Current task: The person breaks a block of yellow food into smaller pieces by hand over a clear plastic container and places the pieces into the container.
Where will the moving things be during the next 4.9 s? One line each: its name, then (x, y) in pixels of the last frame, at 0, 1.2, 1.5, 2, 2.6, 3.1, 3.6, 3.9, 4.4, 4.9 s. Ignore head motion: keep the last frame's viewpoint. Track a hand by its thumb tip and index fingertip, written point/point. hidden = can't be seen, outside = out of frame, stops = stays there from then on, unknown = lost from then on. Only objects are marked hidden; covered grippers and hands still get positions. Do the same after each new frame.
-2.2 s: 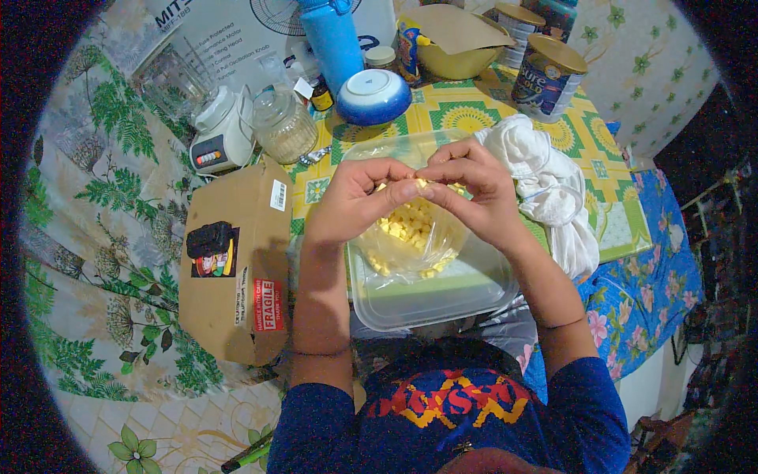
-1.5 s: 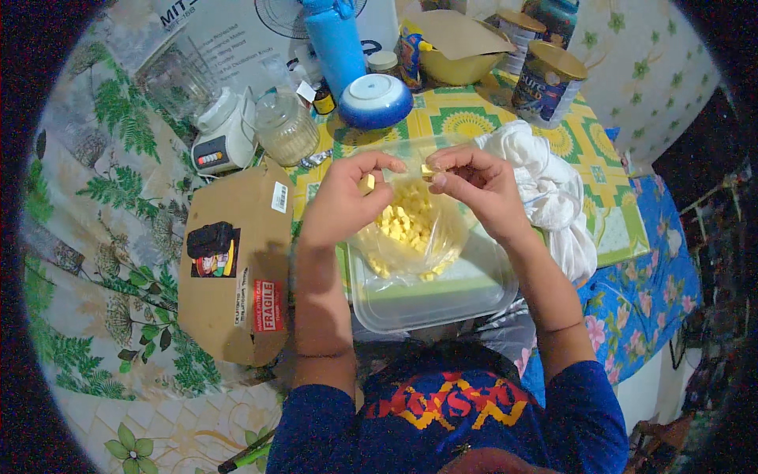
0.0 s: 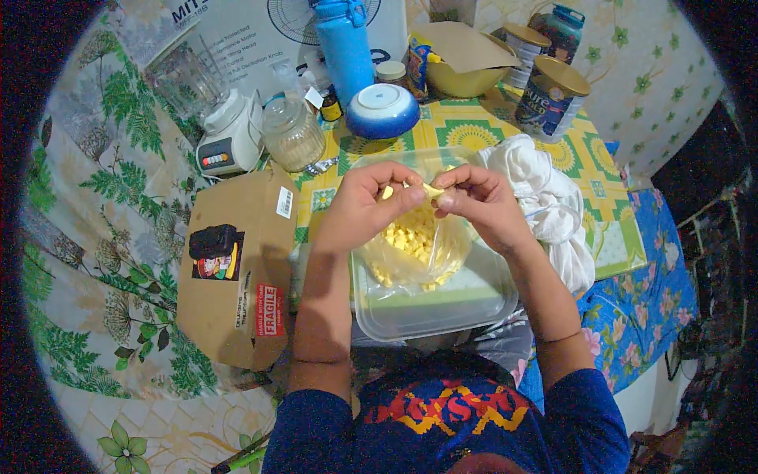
long yellow food strip: (387, 192) (389, 194) (382, 190) (377, 176) (360, 178) (383, 172) (399, 153) (405, 158) (415, 174) (417, 181)
left hand: (421, 192)/(418, 185) (426, 196)/(420, 185) (410, 189)/(415, 181) (407, 170)/(406, 174) (346, 131)/(373, 126) (363, 133)/(379, 119) (395, 152)/(393, 128) (406, 159)/(408, 156) (414, 164)/(413, 157) (413, 166)/(409, 170)
right hand: (445, 197)/(442, 184) (447, 198)/(444, 179) (446, 193)/(440, 176) (431, 205)/(425, 184) (430, 191)/(426, 170) (398, 193)/(398, 143) (421, 171)/(421, 129) (421, 169)/(417, 146) stops

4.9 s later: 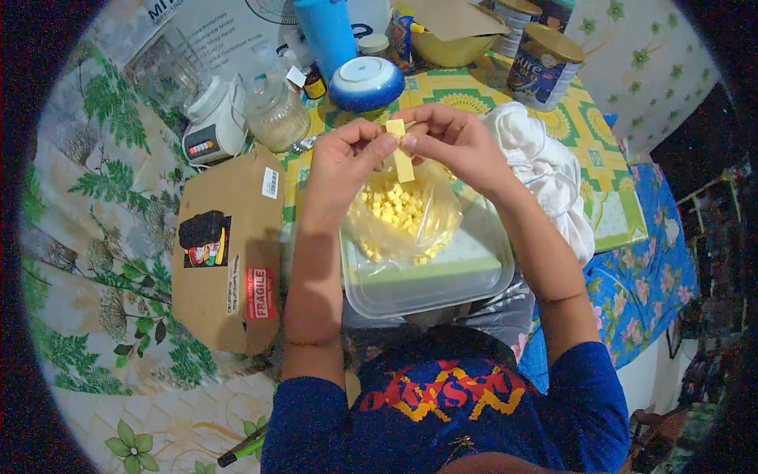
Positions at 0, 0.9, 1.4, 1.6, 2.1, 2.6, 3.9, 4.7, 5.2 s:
long yellow food strip: (400, 150) (401, 154) (403, 146) (397, 144) (393, 137) (388, 127) (356, 137) stops
thin yellow food strip: hidden hidden hidden hidden (404, 117) (402, 116) (402, 135) (403, 135) (409, 133)
left hand: (395, 135)/(392, 140) (392, 137)/(395, 140) (397, 134)/(399, 131) (392, 132)/(396, 125) (377, 124)/(389, 120) (398, 133)/(393, 113) (388, 128)/(391, 130) (389, 135)/(391, 139) (384, 134)/(389, 130)
right hand: (408, 136)/(398, 118) (409, 132)/(396, 124) (413, 122)/(396, 117) (409, 135)/(397, 109) (412, 128)/(402, 101) (412, 130)/(405, 94) (416, 135)/(404, 127) (414, 136)/(407, 122) (418, 135)/(410, 123)

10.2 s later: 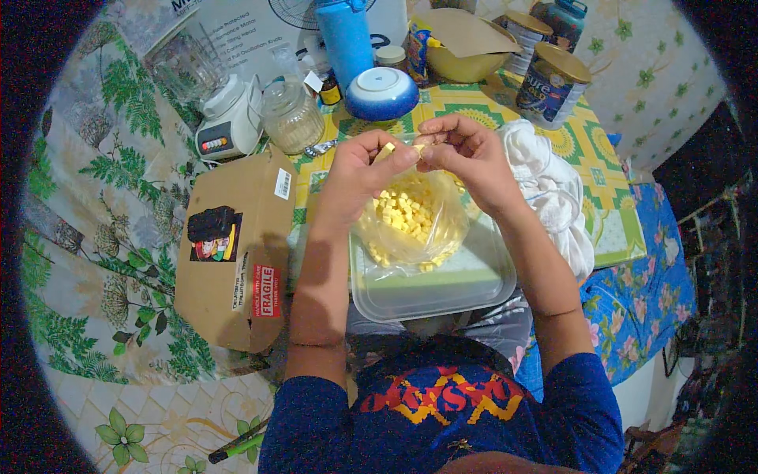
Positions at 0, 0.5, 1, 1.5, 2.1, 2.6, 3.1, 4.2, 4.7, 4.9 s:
long yellow food strip: (385, 152) (385, 146) (374, 134) (377, 147) (419, 141) (433, 145) (431, 147) (434, 148) (437, 137) (434, 143)
left hand: (411, 145)/(408, 152) (403, 151)/(406, 144) (387, 132)/(394, 129) (356, 111)/(396, 115) (395, 130)/(412, 129) (403, 148)/(406, 146) (405, 152)/(413, 148) (410, 151)/(411, 150) (400, 162)/(409, 145) (409, 152)/(408, 140)
right hand: (430, 147)/(426, 129) (436, 142)/(428, 121) (425, 156)/(424, 130) (416, 161)/(415, 139) (434, 139)/(432, 123) (432, 143)/(429, 124) (431, 146)/(431, 134) (431, 150)/(430, 139) (441, 139)/(434, 128) (436, 146)/(431, 131)

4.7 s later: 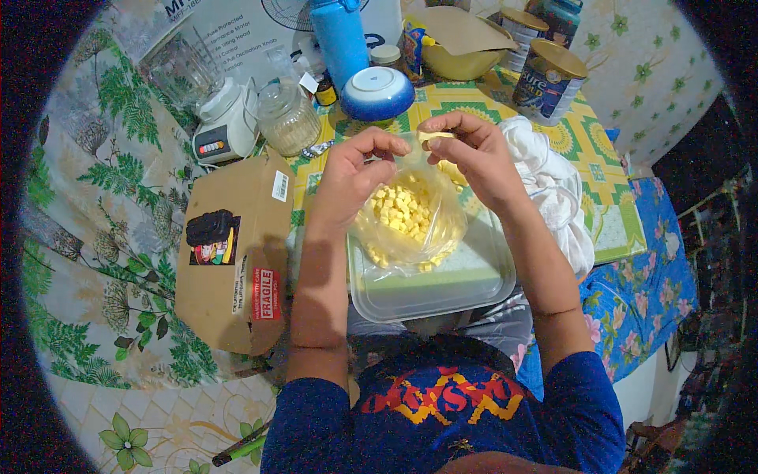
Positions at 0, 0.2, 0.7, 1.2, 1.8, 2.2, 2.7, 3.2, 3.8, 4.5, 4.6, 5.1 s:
long yellow food strip: (434, 136) (430, 142) (428, 149) (434, 137) (424, 147) (422, 139) (425, 140) (418, 149) (422, 150) (428, 142) (427, 143) (420, 152)
left hand: (397, 162)/(406, 145) (405, 152)/(405, 140) (407, 152)/(408, 139) (393, 150)/(403, 143) (410, 153)/(408, 141) (395, 151)/(402, 141) (396, 144)/(406, 151) (409, 152)/(406, 159) (411, 154)/(408, 157) (401, 164)/(408, 159) (406, 160)/(408, 158) (410, 155)/(409, 164)
right hand: (438, 139)/(430, 127) (432, 145)/(427, 130) (427, 154)/(422, 136) (439, 139)/(432, 126) (424, 155)/(420, 137) (432, 143)/(428, 129) (435, 140)/(430, 129) (425, 155)/(421, 139) (424, 155)/(421, 137) (435, 142)/(428, 130) (433, 144)/(427, 131) (424, 158)/(421, 140)

